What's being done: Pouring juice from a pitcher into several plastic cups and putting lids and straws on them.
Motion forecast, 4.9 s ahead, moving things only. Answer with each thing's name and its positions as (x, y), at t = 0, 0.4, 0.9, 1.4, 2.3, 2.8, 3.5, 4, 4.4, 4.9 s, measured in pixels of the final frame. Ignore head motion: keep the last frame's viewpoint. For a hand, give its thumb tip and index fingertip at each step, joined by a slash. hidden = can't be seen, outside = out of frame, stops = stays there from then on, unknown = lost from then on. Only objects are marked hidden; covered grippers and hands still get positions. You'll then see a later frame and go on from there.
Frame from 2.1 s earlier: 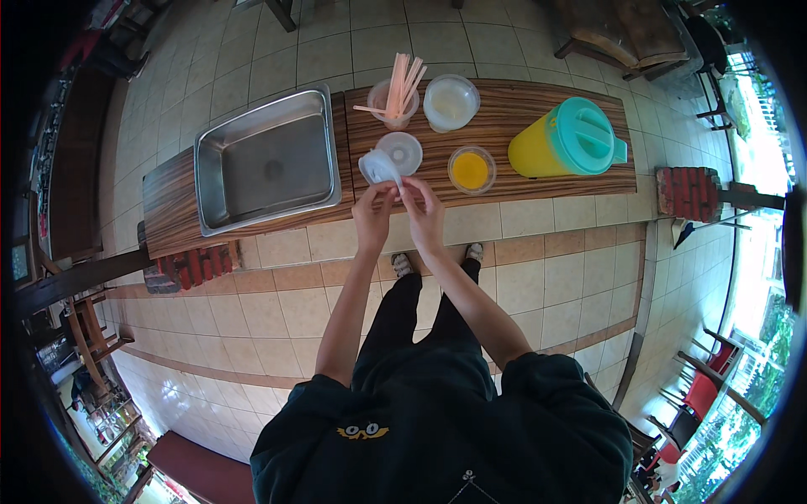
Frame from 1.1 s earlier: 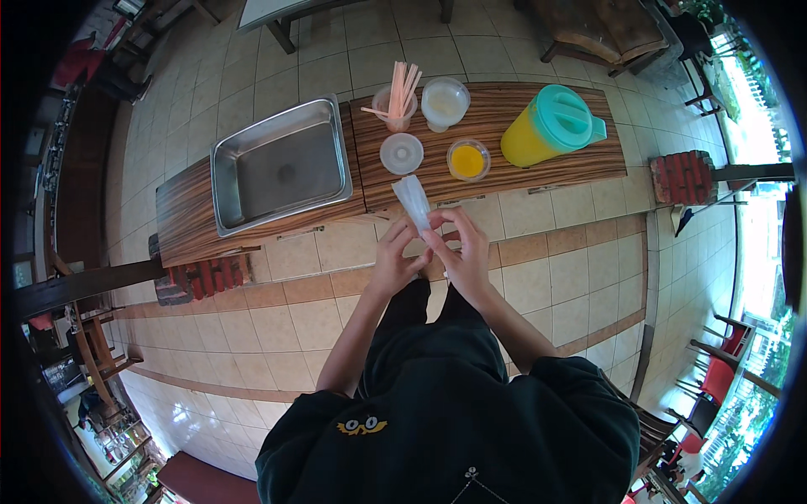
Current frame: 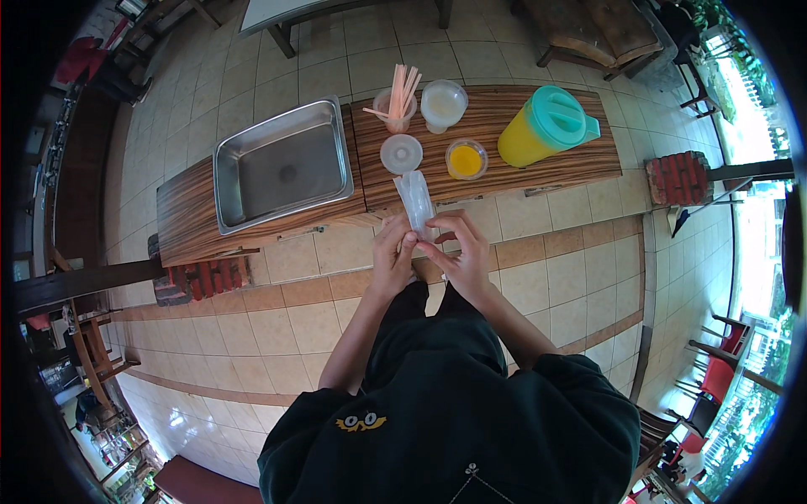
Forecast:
clear plastic lid: (419, 202) (412, 204) (408, 201) (413, 190) (402, 184) (404, 188) (403, 178) (397, 181) (430, 194) (464, 179)
translucent plastic lid: (411, 204) (404, 207) (400, 204) (400, 193) (394, 161) (397, 159) (410, 153) stops
left hand: (416, 231)/(419, 232) (412, 230)/(418, 229) (412, 227)/(418, 226) (421, 220)/(419, 219) (382, 174)/(385, 174) (384, 175)/(377, 169) (392, 177)/(388, 164) (378, 175)/(376, 181) (403, 176)/(408, 180) (441, 170)/(437, 155)
right hand: (420, 244)/(431, 223) (416, 244)/(425, 221) (418, 238)/(421, 217) (426, 220)/(426, 209) (425, 177)/(421, 179) (425, 183)/(425, 182) (423, 165)/(423, 164) (421, 178)/(420, 179) (453, 191)/(453, 186) (490, 180)/(484, 166)

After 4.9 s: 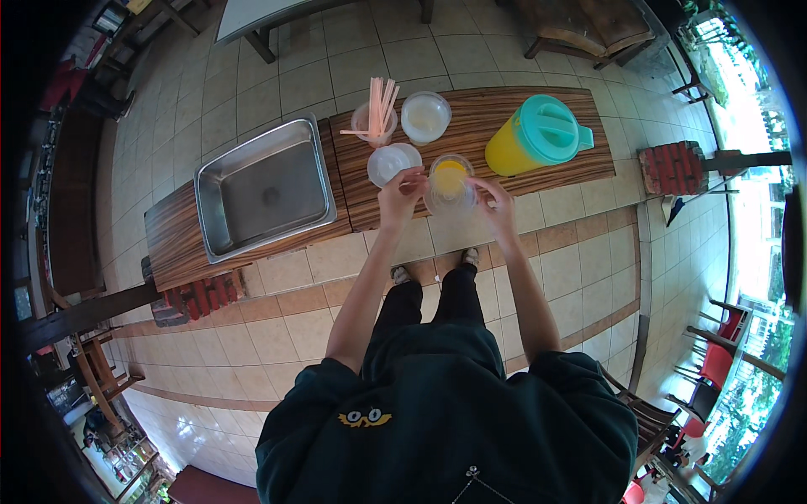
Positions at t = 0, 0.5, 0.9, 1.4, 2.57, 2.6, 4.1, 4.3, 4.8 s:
clear plastic lid: (450, 194) (451, 178) stops
pink drinking straw: (356, 132) (356, 132) (356, 132) (356, 132) (357, 131) (357, 131) (458, 176) (464, 174) (466, 173)
left hand: (426, 185)/(422, 168) (433, 175)/(435, 167) (433, 176)/(435, 162) (447, 183)/(439, 157) (391, 177)/(374, 154) (384, 174)/(367, 153) (455, 202)/(431, 165) (456, 203)/(427, 159) (455, 197)/(441, 166)
right hand: (477, 193)/(471, 180) (474, 184)/(472, 166) (465, 182)/(465, 160) (452, 183)/(455, 157) (353, 136)/(351, 127) (352, 135)/(352, 130) (463, 174)/(464, 168) (476, 180)/(478, 165) (458, 198)/(465, 176)

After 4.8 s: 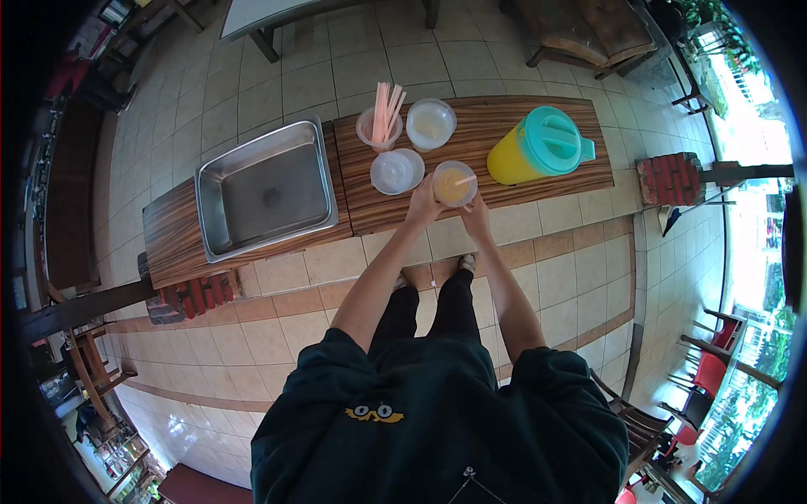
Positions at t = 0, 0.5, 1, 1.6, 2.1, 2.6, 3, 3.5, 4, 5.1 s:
clear plastic lid: (454, 184) (426, 198) (344, 200) (291, 180) (294, 168) (296, 152) (295, 152) (295, 148) stops
clear plastic cup: (451, 186) (426, 200) (349, 201) (297, 184) (299, 172) (302, 157) (300, 157) stops
pink drinking straw: (464, 180) (439, 192) (359, 187) (296, 168) (294, 160) (295, 146) (292, 145) (291, 141) (280, 143) (280, 143)
left hand: (452, 204)/(439, 173) (431, 217)/(413, 188) (363, 217)/(337, 193) (306, 197)/(287, 183) (312, 181)/(294, 171) (315, 168)/(298, 159) (308, 172)/(278, 157) (305, 163)/(278, 147) (342, 161)/(323, 151) (400, 118)/(388, 113)
right hand: (455, 205)/(462, 183) (433, 216)/(440, 196) (370, 216)/(371, 187) (310, 202)/(310, 178) (310, 199)/(311, 169) (305, 182)/(324, 162) (304, 179)/(312, 153) (308, 183)/(313, 151) (415, 136)/(418, 118) (437, 102)/(443, 99)

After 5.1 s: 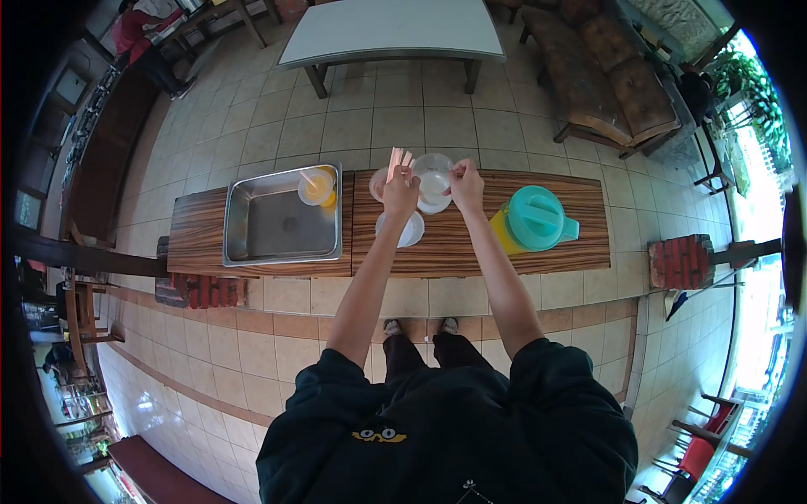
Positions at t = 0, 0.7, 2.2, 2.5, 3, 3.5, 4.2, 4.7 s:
clear plastic cup: (432, 180) (450, 247) (467, 263) (478, 280) (489, 293) (491, 299) (494, 309) (492, 310)
juice pitcher with teal lid: (530, 222) (530, 222) (530, 238) (548, 262) (558, 293) (560, 304) (564, 309) (566, 309)
left hand: (417, 179)/(408, 173) (458, 266)/(435, 230) (474, 284)/(458, 249) (485, 299)/(470, 262) (494, 317)/(485, 274) unknown
right hand: (451, 170)/(457, 168) (485, 244)/(485, 238) (573, 237)/(563, 224) (593, 262)/(580, 245) (603, 296)/(594, 270) (605, 309)/(597, 281) (611, 316)/(602, 283) (611, 318)/(604, 284)

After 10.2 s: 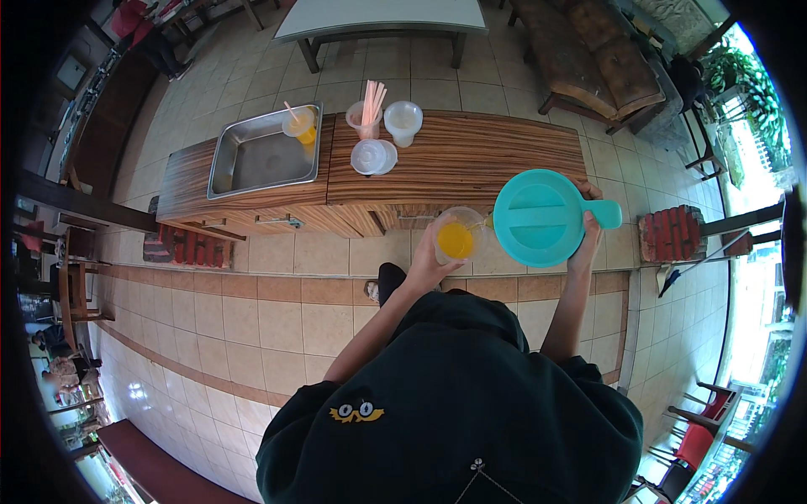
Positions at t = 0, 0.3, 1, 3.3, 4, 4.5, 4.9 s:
clear plastic cup: (458, 236) (460, 236) (462, 234) (466, 224) stops
juice pitcher with teal lid: (541, 218) (542, 216) (544, 216) (550, 205) (553, 203) stops
right hand: (588, 210)/(578, 185) (591, 209)/(581, 181) (592, 208)/(582, 182) (593, 194)/(585, 172) (596, 193)/(590, 171) (594, 187)/(587, 167) (593, 184)/(586, 163)

